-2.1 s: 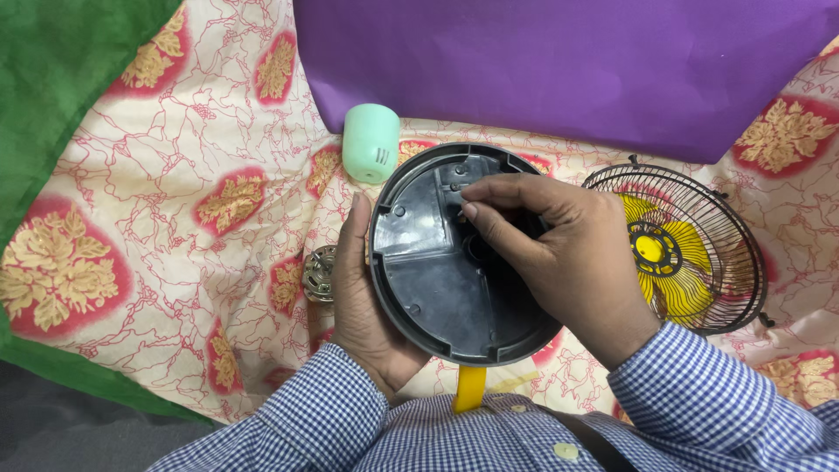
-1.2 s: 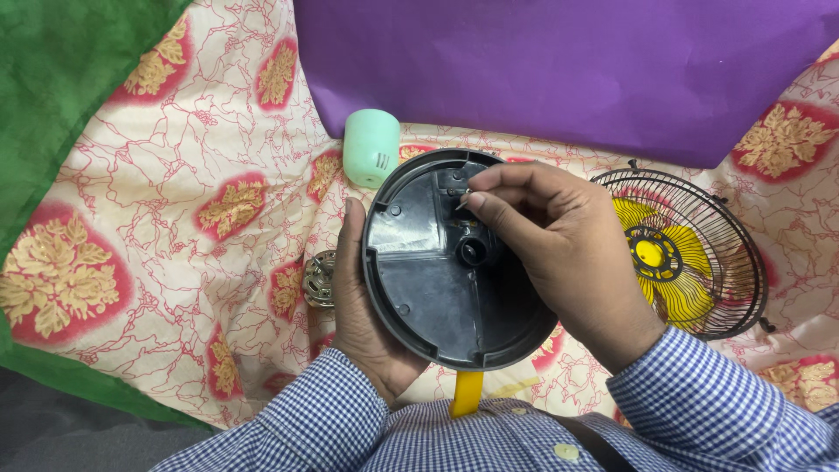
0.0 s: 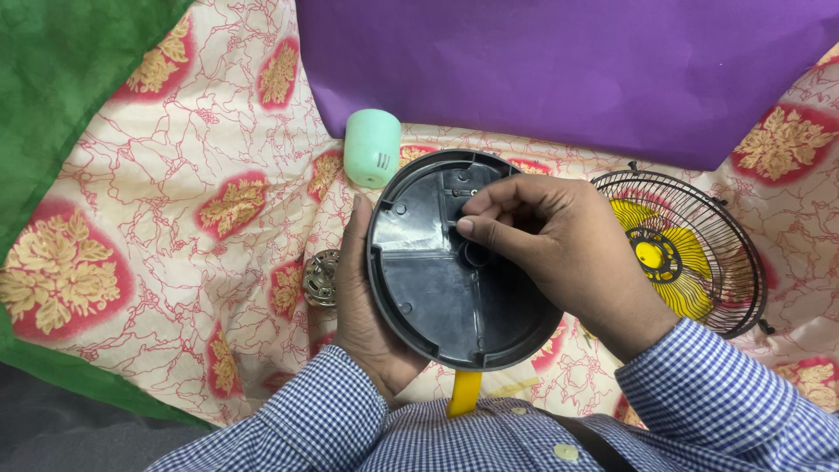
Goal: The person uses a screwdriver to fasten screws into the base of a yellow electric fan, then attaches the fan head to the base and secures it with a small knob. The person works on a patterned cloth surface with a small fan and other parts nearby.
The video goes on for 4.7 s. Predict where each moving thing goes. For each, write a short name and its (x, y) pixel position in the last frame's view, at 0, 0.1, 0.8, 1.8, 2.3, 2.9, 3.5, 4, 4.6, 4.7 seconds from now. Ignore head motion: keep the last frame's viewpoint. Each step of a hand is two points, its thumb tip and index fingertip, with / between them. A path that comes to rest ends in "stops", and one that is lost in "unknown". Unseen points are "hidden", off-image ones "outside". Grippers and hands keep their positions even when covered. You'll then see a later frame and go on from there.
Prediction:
black round fan base with yellow arm: (468, 258) (468, 258) (473, 268) (442, 250) (445, 269) (454, 277) (453, 282) (457, 285) stops
red and black screwdriver: hidden hidden hidden hidden hidden (577, 298) (551, 304) stops
small metal screw: (456, 224) (460, 223) (470, 233) (435, 224) (438, 247) (450, 256) (454, 264) stops
left hand: (349, 204)/(438, 205) (351, 203)/(440, 205) (369, 206)/(449, 214) (367, 211)/(411, 210) (391, 246)/(418, 245) (418, 264)/(428, 228) (431, 260)/(427, 230) (432, 262)/(431, 211) (431, 266)/(444, 239) (432, 267)/(443, 239)
right hand: (469, 228)/(469, 220) (471, 225)/(468, 217) (481, 230)/(476, 221) (504, 324)/(513, 313) (497, 317)/(499, 317) (581, 316)/(581, 296) (556, 333)/(558, 301) stops

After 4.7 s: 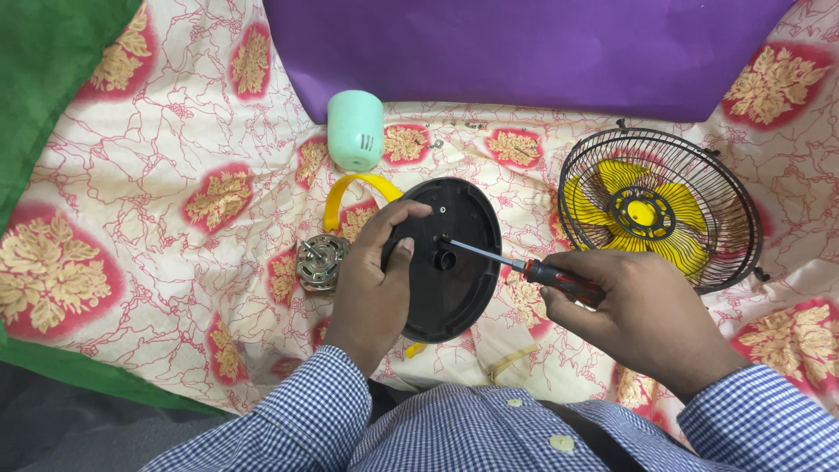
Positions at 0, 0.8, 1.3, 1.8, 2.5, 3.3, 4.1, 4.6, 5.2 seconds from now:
black round fan base with yellow arm: (442, 260) (452, 269) (455, 280) stops
red and black screwdriver: (536, 271) (537, 279) (534, 287) (529, 283) (520, 282) (519, 288) (520, 283) stops
left hand: (411, 242)/(421, 212) (431, 278)/(448, 229) (435, 283)/(446, 228) stops
right hand: (540, 302)/(545, 269) (541, 303)/(543, 268) (534, 309)/(535, 276) (526, 295)/(534, 274) (525, 294)/(534, 276) (525, 301)/(540, 292) (529, 298)/(546, 285) (529, 289)/(546, 274) (534, 294)/(541, 285)

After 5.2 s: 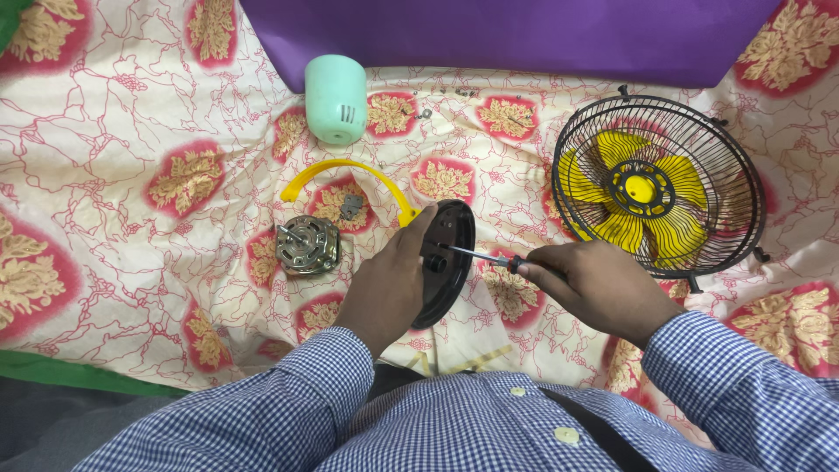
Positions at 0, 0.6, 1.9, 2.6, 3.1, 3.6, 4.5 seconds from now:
red and black screwdriver: (515, 265) (511, 264) (514, 272) (517, 281) (514, 284) (516, 266) (512, 264)
left hand: (419, 264)/(427, 206) (420, 265)/(427, 204) (424, 271)/(430, 207) (423, 281)/(427, 217) (424, 270)/(429, 206) (423, 266)/(426, 203) (419, 264)/(420, 202)
right hand: (527, 279)/(534, 268) (518, 279)/(534, 265) (526, 288)/(542, 279) (531, 291)/(534, 287) (521, 287)/(526, 288) (525, 281)/(541, 262) (526, 280)/(540, 263)

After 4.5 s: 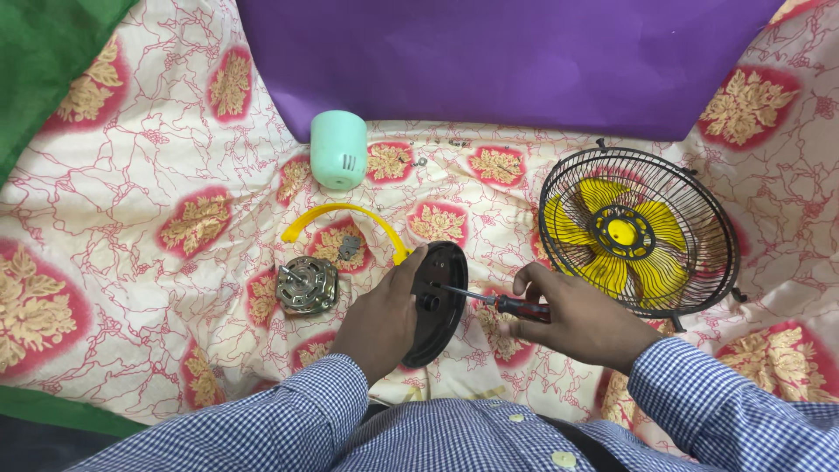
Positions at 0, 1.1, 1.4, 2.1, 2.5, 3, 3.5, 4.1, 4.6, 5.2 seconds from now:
red and black screwdriver: (501, 303) (502, 299) (503, 303) (508, 308) (523, 308) (514, 259) (512, 275) stops
left hand: (414, 303)/(416, 245) (408, 305)/(409, 249) (412, 305)/(412, 249) (420, 318)/(424, 255) stops
right hand: (514, 318)/(527, 302) (514, 312)/(530, 297) (510, 310)/(523, 297) (519, 298)/(532, 321) (534, 303)/(534, 328) (513, 294)/(523, 259) (502, 319)/(494, 299) (491, 313)/(487, 302) (472, 312)/(464, 304) (465, 296)/(455, 296)

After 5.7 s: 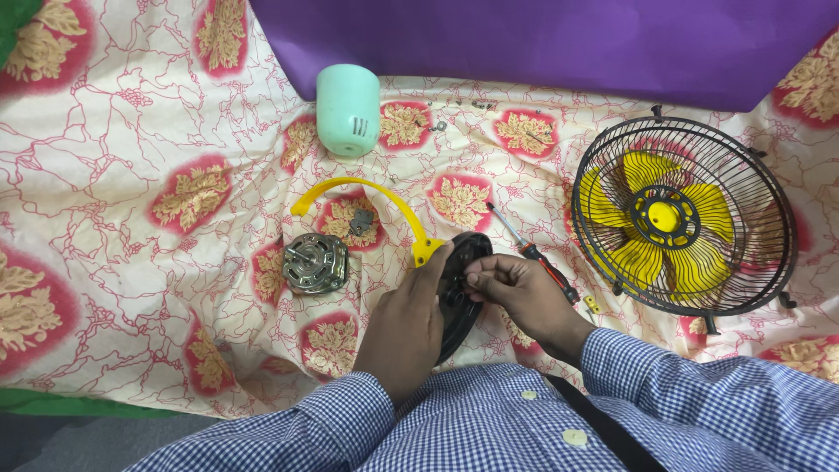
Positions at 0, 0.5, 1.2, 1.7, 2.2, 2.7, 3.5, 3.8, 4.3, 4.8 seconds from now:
black round fan base with yellow arm: (459, 294) (459, 292) (457, 294) (452, 290) (448, 296) (446, 298) (432, 280) (434, 270) stops
small metal screw: (464, 277) (463, 278) (460, 280) (460, 272) (458, 278) (458, 279) (450, 259) (451, 250) stops
left hand: (435, 308)/(442, 244) (436, 303)/(441, 239) (433, 308)/(439, 240) (435, 317)/(432, 253) (432, 325)/(409, 260) (442, 322)/(408, 249) (407, 293)/(397, 227) (407, 284)/(400, 218) (408, 286)/(405, 218) (395, 252)/(401, 217)
right hand: (476, 278)/(465, 277) (473, 286)/(467, 277) (472, 284)/(466, 278) (473, 277)/(469, 282) (471, 282)/(460, 286) (469, 278)/(459, 280) (461, 264)/(460, 264) (463, 254)/(464, 257) stops

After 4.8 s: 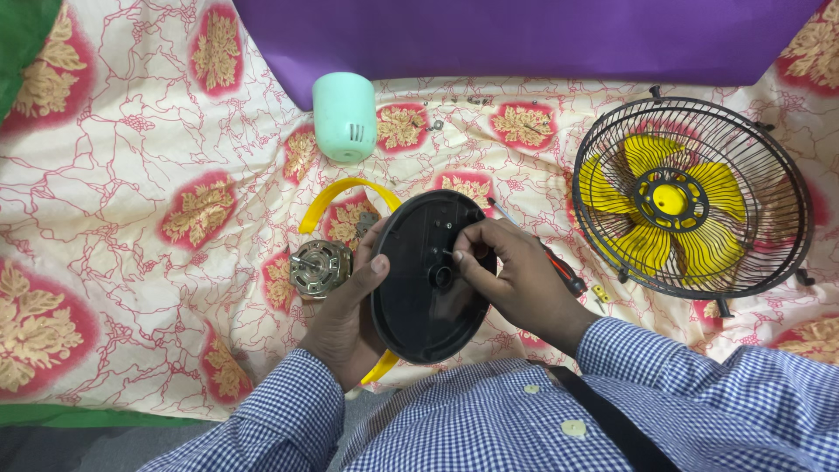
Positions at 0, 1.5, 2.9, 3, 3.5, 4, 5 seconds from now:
black round fan base with yellow arm: (433, 277) (437, 276) (447, 287) (446, 289) (448, 289) (448, 291) (454, 301)
red and black screwdriver: (545, 252) (545, 252) (535, 243) (536, 242) (533, 299) (531, 296) (528, 293)
left hand: (385, 258)/(396, 223) (400, 250)/(417, 226) (433, 296)/(427, 263) (433, 298)/(424, 261) (432, 296)/(431, 270) (433, 298)/(431, 272) (438, 312)/(434, 270)
right hand: (460, 259)/(464, 255) (456, 255)/(463, 252) (535, 265)/(547, 234) (543, 268)/(547, 237) (543, 319)/(543, 294) (543, 313)/(543, 288) (540, 307)/(544, 282)

